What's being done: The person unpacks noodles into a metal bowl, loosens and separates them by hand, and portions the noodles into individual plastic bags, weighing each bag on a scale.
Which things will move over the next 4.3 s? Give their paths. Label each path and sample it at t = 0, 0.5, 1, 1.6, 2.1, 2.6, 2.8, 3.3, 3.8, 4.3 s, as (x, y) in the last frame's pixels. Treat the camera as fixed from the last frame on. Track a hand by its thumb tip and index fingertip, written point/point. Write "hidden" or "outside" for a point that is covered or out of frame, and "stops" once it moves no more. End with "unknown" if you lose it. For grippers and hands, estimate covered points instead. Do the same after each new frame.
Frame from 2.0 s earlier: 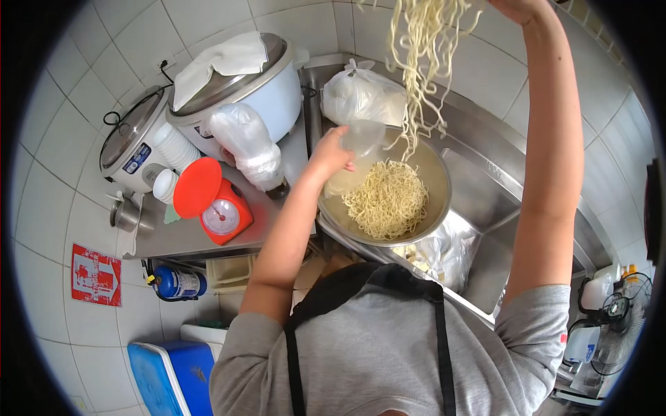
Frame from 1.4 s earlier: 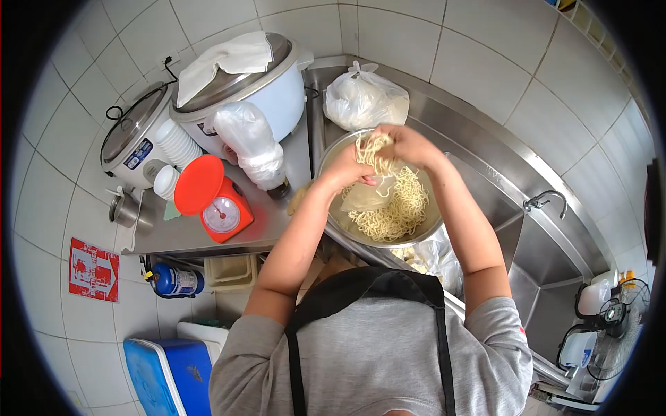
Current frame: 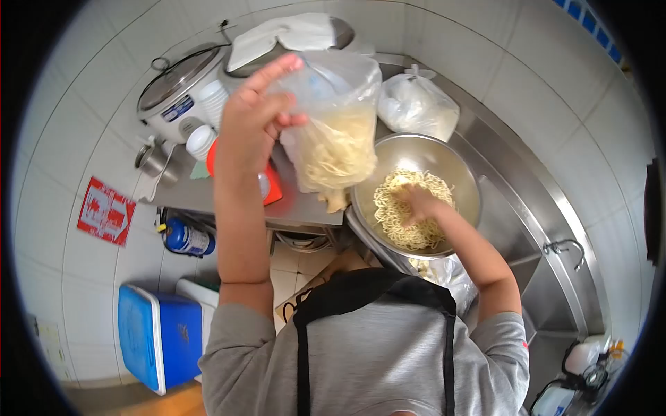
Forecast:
clear plastic portion bag: (331, 123) (222, 122) (219, 127) (221, 123) (355, 170) (403, 198) (402, 197) (393, 198) (401, 199) (402, 200)
handful of yellow noodles: (335, 151) (226, 136) (223, 140) (224, 136) (355, 190) hidden hidden hidden hidden hidden
small pinch of noodle strands: hidden hidden hidden (428, 183) (466, 73) (415, 153) (406, 168) hidden hidden hidden
long noodle strand: hidden hidden hidden hidden hidden hidden hidden hidden (443, 123) (447, 86)
left hand: (290, 95)/(294, 62) (202, 112)/(194, 101) (199, 107)/(199, 104) (207, 109)/(195, 94) (338, 157)/(340, 120) (400, 192)/(394, 161) (398, 190)/(391, 160) (376, 189)/(380, 164) (391, 192)/(393, 165) (398, 195)/(398, 167)
right hand: (405, 219)/(396, 196) (419, 184)/(423, 170) (419, 215)/(410, 192) (428, 181)/(424, 180) (488, 41)/(481, 37) (429, 132)/(417, 125) (414, 154)/(403, 149) (422, 184)/(417, 180) (447, 85)/(443, 82) (474, 18)/(470, 16)

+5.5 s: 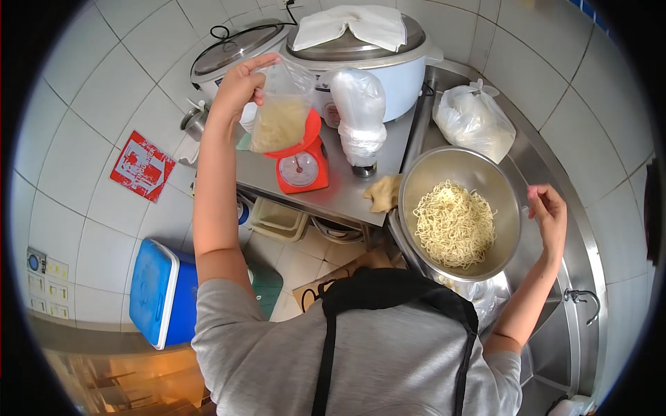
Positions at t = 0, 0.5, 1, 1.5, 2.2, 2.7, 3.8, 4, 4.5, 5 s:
clear plastic portion bag: (281, 107) (298, 112) (298, 125) (298, 127) (403, 177) (478, 227) (496, 214) (502, 209) (481, 215) (470, 229)
left hand: (263, 81)/(275, 58) (284, 116)/(296, 90) (314, 141)/(318, 132) (305, 144)/(306, 132) (376, 148)/(404, 127) (460, 214)/(452, 202) (462, 146)/(458, 142) (459, 152)/(457, 148) (461, 223)/(473, 196) (490, 204)/(494, 196)
right hand: (531, 192)/(530, 191) (527, 216)/(525, 216) (515, 211)/(514, 212) (509, 209)/(509, 210) (431, 185)/(416, 153) (505, 228)/(508, 222) (490, 190)/(498, 194) (505, 171)/(518, 192) (469, 185)/(493, 192) (467, 180)/(483, 183)

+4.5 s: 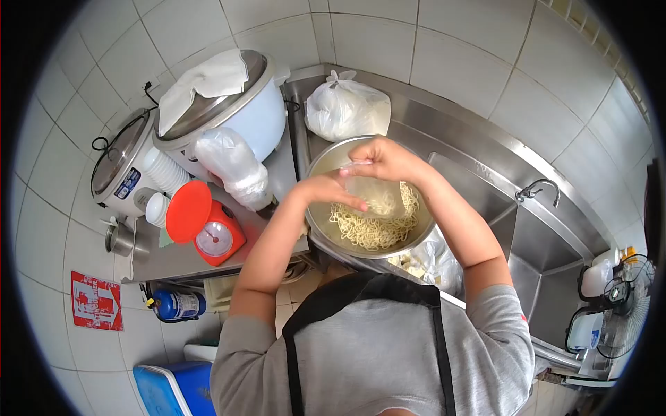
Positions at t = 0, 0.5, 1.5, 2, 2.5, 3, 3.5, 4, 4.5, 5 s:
clear plastic portion bag: (376, 190) (377, 207) (386, 169) (382, 170) (380, 175) (377, 177) (385, 159) (373, 167) (382, 186) (383, 165)
left hand: (364, 207)/(364, 177) (386, 174)/(386, 165) (386, 147)/(397, 142) (385, 156)/(388, 144) (389, 165)/(391, 153) (398, 172)/(405, 155) (371, 134)/(384, 137) (382, 155)/(385, 154) (383, 164)/(388, 159) (372, 155)/(377, 153)
right hand: (343, 174)/(372, 165) (342, 170)/(361, 163) (383, 169)/(423, 136) (379, 132)/(380, 140) (374, 146)/(372, 147) (381, 166)/(378, 165) (367, 185)/(391, 171) (358, 153)/(374, 130) (397, 135)/(403, 131) (365, 180)/(374, 165)

